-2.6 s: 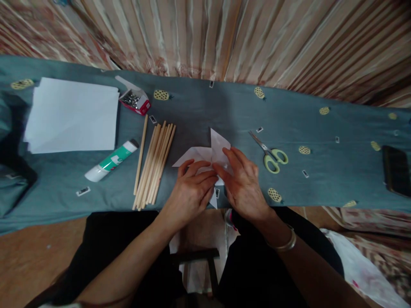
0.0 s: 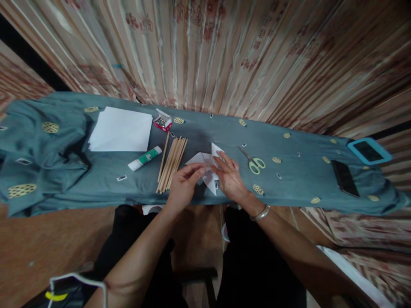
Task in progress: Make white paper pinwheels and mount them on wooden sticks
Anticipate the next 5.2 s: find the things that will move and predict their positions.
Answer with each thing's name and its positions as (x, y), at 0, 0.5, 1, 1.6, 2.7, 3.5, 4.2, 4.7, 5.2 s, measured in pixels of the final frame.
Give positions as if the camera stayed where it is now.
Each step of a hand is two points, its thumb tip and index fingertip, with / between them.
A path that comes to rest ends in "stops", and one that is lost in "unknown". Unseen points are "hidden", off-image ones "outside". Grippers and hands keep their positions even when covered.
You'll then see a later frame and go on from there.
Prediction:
white paper pinwheel: (209, 168) (208, 167) (208, 166) (211, 164) (213, 160) (214, 156) (213, 161) (214, 160) (209, 158)
left hand: (205, 168)/(205, 167) (203, 161)/(203, 163) (199, 160)/(200, 159) (192, 158)/(190, 154) (215, 163)/(212, 159) (216, 160)/(210, 158) (216, 160)/(216, 158) (215, 163)/(211, 157) (210, 160)/(205, 156)
right hand: (218, 172)/(209, 169) (218, 173)/(209, 169) (219, 173)/(210, 168) (226, 163)/(220, 156) (227, 159)/(228, 148) (229, 161)/(236, 143) (224, 159)/(229, 143) (222, 163)/(227, 145) (238, 156)/(243, 141)

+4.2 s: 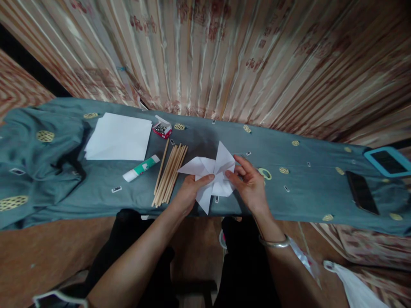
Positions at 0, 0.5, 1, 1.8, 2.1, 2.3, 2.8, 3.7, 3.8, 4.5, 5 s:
white paper pinwheel: (214, 175) (215, 174) (209, 171) (206, 170) (203, 170) (203, 172) (203, 177) (200, 173) (193, 169) (192, 162) (200, 160)
small metal thumbtack: hidden hidden hidden hidden hidden hidden hidden (184, 105) (217, 117) (223, 178) (222, 181)
left hand: (216, 176)/(217, 172) (216, 178)/(212, 170) (210, 175)/(205, 169) (208, 168)/(207, 165) (206, 166)/(205, 163) (206, 168)/(205, 166) (206, 173)/(204, 169) (200, 174)/(201, 169) (193, 170)/(190, 164) (194, 161)/(188, 153) (202, 161)/(195, 153)
right hand: (226, 173)/(232, 155) (223, 177)/(229, 158) (241, 171)/(247, 153) (155, 129)/(157, 137) (157, 129)/(162, 134) (156, 130)/(162, 134) (159, 129)/(162, 132) (180, 104)/(181, 108) (213, 117)/(215, 117) (232, 179)/(230, 179) (224, 182)/(221, 182)

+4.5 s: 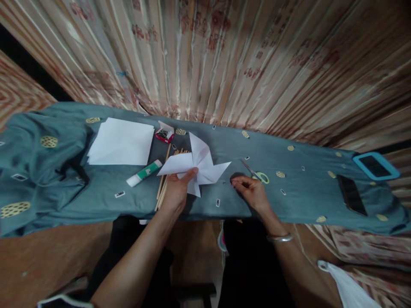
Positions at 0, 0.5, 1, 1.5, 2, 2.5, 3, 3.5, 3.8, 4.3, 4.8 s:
white paper pinwheel: (196, 168) (203, 166) (207, 165) (210, 168) (221, 169) (219, 169) (224, 171) (223, 173) (224, 175) stops
small metal thumbtack: (224, 182) (222, 185) (224, 184) (227, 183) (222, 179) (241, 177) (226, 180) stops
left hand: (199, 167)/(191, 158) (206, 167)/(198, 159) (210, 167)/(202, 159) (212, 169)/(206, 164) (222, 175)/(220, 170) (220, 174)/(216, 172) (225, 177)/(224, 175) (224, 179)/(225, 179) (225, 180)/(227, 179) (224, 182)/(226, 182) (223, 182)/(225, 183)
right hand: (232, 183)/(230, 183) (225, 186)/(222, 186) (227, 188)/(223, 189) (231, 187)/(229, 188) (227, 179)/(224, 180) (243, 176)/(243, 179) (231, 182)/(228, 183) (229, 183)/(227, 184) stops

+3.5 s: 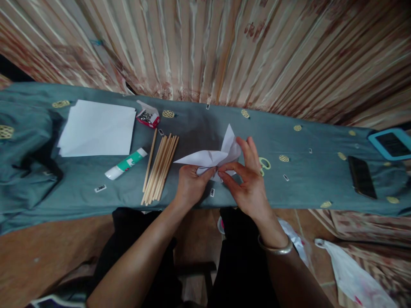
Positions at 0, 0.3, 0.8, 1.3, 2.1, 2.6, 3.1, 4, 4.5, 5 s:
left hand: (216, 167)/(217, 167) (217, 169)/(220, 167) (216, 171)/(219, 171) (215, 171)/(218, 171) (216, 170)/(217, 165) (216, 171)/(215, 166) (218, 172)/(216, 167) (216, 169)/(215, 166) (213, 169)/(211, 170) (211, 169)/(209, 170)
right hand: (222, 172)/(219, 173) (223, 172)/(220, 173) (221, 173)/(220, 174) (221, 174)/(220, 174) (219, 171)/(233, 143) (217, 172)/(247, 138) (218, 171)/(238, 141) (217, 168)/(232, 143) (216, 168)/(230, 144) (214, 169)/(227, 144)

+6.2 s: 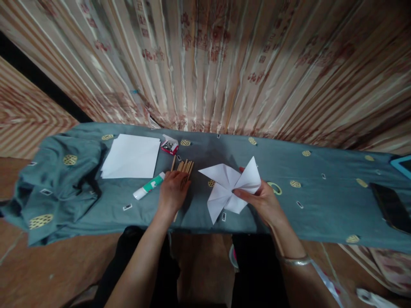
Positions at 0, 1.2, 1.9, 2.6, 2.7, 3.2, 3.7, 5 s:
white paper pinwheel: (231, 190) (234, 210) (259, 223) (255, 213) (250, 214) (250, 222) (250, 221) (248, 208)
wooden stick: hidden (233, 185) (236, 212) (239, 212) (240, 212) (242, 212) (242, 214) (218, 238)
left hand: (188, 180)/(189, 177) (224, 202)/(220, 203) (233, 217)/(233, 218) unknown
right hand: (235, 190)/(237, 173) (238, 216)/(251, 181) (262, 231)/(276, 198) (261, 222)/(288, 184) (262, 221)/(288, 185) (270, 223)/(296, 191) (270, 225)/(294, 191) (254, 208)/(257, 185)

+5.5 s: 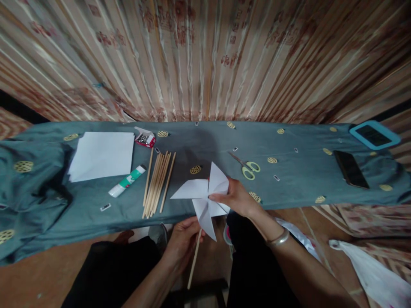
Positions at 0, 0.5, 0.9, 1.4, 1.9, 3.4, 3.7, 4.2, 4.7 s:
white paper pinwheel: (207, 198) (201, 203) (201, 202) (201, 202) (200, 202) (200, 202) (201, 191) (205, 182) (203, 178)
wooden stick: (197, 245) (195, 246) (195, 247) (197, 248) (198, 248) (192, 249) (184, 235) hidden hidden
left hand: (208, 223)/(205, 227) (203, 223)/(203, 221) (205, 222)/(203, 227) (204, 222)/(204, 233) (205, 221)/(206, 230) (202, 219)/(203, 231) (198, 210)/(196, 226) (188, 180)/(193, 178) (184, 168)/(194, 170)
right hand: (210, 197)/(208, 184) (206, 199)/(202, 191) (206, 198)/(204, 194) (204, 201)/(208, 200) (205, 200)/(207, 197) (205, 201)/(209, 198) (202, 193)/(206, 192) (208, 184)/(206, 178) (205, 178)/(205, 176)

